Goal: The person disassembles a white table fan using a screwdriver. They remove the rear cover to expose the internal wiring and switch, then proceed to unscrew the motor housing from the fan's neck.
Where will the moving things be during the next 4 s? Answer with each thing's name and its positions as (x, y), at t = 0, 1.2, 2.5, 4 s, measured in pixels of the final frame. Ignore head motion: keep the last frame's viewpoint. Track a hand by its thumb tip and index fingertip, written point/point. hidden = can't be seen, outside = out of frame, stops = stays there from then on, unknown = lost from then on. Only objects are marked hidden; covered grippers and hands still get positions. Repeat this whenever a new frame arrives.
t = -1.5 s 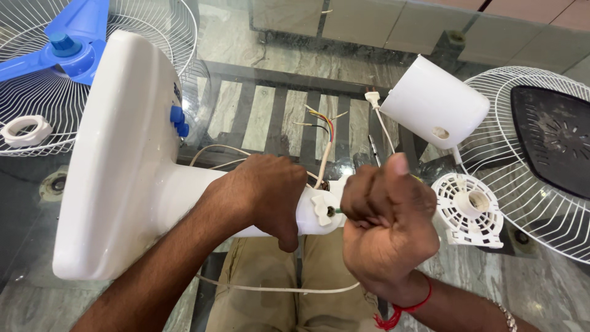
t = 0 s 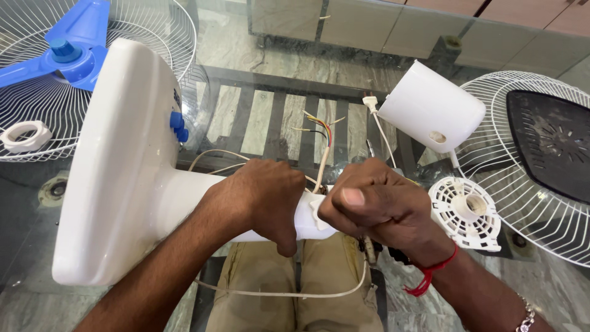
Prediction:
right hand: (354, 181)/(388, 209) (390, 144)/(360, 186) (422, 160)/(379, 193) (367, 202)/(391, 232)

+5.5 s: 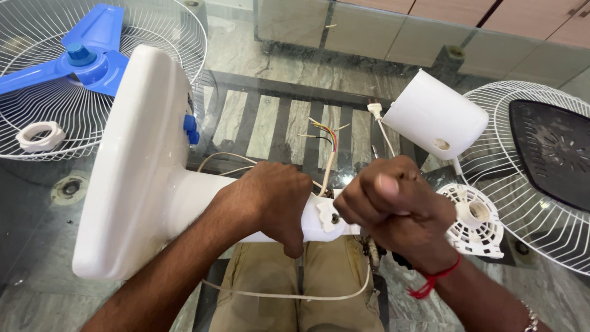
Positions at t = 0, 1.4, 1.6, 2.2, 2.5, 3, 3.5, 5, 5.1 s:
green-shafted screwdriver: (360, 205) (357, 210) (357, 220) (363, 215) (356, 212) (363, 214) (367, 201) (355, 212) (355, 219)
right hand: (385, 175)/(400, 209) (430, 175)/(385, 199) (421, 193)/(401, 241) (387, 225)/(416, 218) (418, 172)/(399, 212) (348, 211)/(392, 229) (406, 150)/(379, 202) (423, 187)/(387, 211) (411, 192)/(393, 231)

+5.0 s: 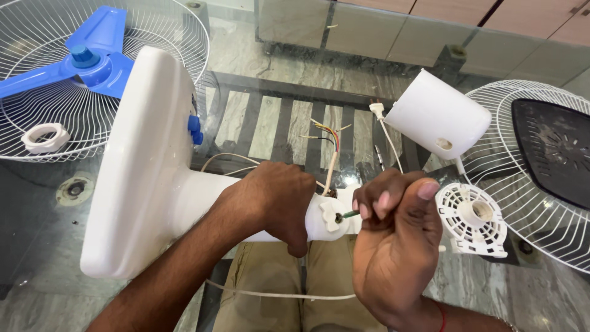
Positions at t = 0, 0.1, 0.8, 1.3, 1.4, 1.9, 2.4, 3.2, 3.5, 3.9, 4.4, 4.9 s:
green-shafted screwdriver: (360, 211) (359, 218) (367, 214) (360, 216) (360, 224) (371, 219) (355, 205) (363, 232) (363, 229) (363, 210) (361, 213) (366, 218)
white table fan base and neck: (180, 185) (178, 187) (179, 187) (178, 189) (177, 190) (178, 188) (178, 175) stops
left hand: (288, 245)/(277, 221) (288, 246)/(277, 222) (290, 248)/(278, 221) (288, 250)/(274, 225) (288, 250)/(273, 225) (287, 248)/(274, 222) (316, 188)/(331, 149) (336, 182)/(336, 161) (337, 185)/(339, 165) (336, 179)/(339, 162) (330, 188)/(294, 191) (329, 190)/(297, 190)
right hand: (428, 187)/(392, 210) (415, 191)/(398, 230) (375, 244)/(409, 217) (420, 199)/(390, 227) (411, 211)/(398, 247) (377, 253)/(415, 223) (406, 172)/(372, 201) (345, 261)/(401, 236) (355, 249)/(369, 256) (392, 196)/(363, 189) (414, 203)/(393, 219) (365, 237)/(414, 219)

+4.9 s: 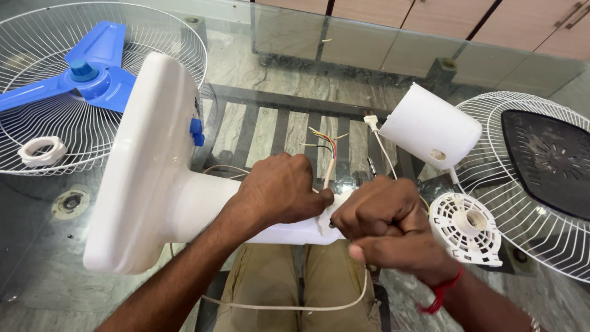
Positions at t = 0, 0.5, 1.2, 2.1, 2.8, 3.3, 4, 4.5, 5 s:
right hand: (360, 244)/(408, 225) (416, 195)/(381, 212) (340, 222)/(382, 244) (408, 204)/(376, 214) (357, 216)/(378, 243) (410, 174)/(385, 166) (412, 210)/(381, 227) (372, 213)/(385, 247) (394, 199)/(364, 231)

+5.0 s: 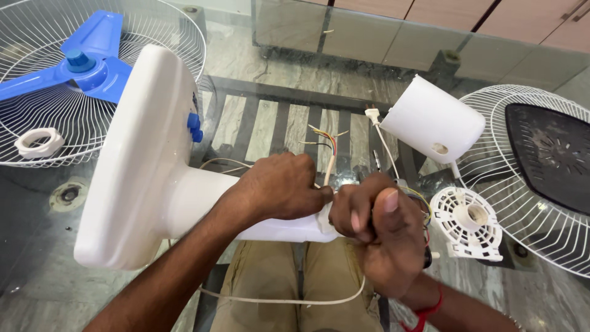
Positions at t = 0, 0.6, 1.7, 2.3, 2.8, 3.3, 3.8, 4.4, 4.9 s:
green-shafted screwdriver: (360, 214) (354, 222) (354, 219) (360, 219) (351, 216) (361, 220) (355, 211) (350, 224) (355, 212)
right hand: (397, 192)/(365, 225) (372, 226)/(390, 249) (388, 210)/(387, 238) (372, 250)/(401, 232) (395, 200)/(364, 224) (360, 226)/(397, 233) (391, 183)/(370, 218) (391, 222)/(386, 261) (385, 190)/(393, 236)

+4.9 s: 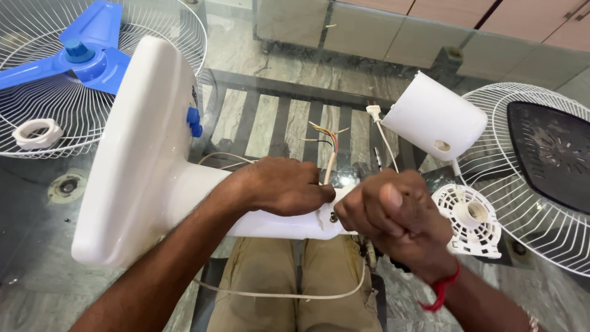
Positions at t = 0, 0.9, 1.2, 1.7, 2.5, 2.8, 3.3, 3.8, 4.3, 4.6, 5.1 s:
green-shafted screwdriver: (360, 208) (356, 221) (364, 220) (351, 209) (349, 214) (349, 217) (354, 213) (347, 224) (359, 213) (360, 217) (350, 216)
left hand: (331, 192)/(301, 204) (335, 191)/(298, 207) (332, 190)/(295, 207) (332, 193)/(304, 202) (347, 193)/(319, 209) (344, 199)/(331, 208) (342, 203)/(331, 207) (343, 186)/(335, 200) (327, 186)/(320, 198) (331, 188)/(322, 199) (320, 187)/(314, 177)
right hand: (392, 185)/(398, 233) (367, 223)/(399, 253) (382, 245)/(418, 220) (417, 181)/(382, 190) (391, 206)/(381, 233) (367, 210)/(387, 238) (383, 209)/(395, 227) (416, 227)/(380, 251) (349, 223)/(379, 229) (379, 258)/(410, 214) (405, 201)/(370, 223)

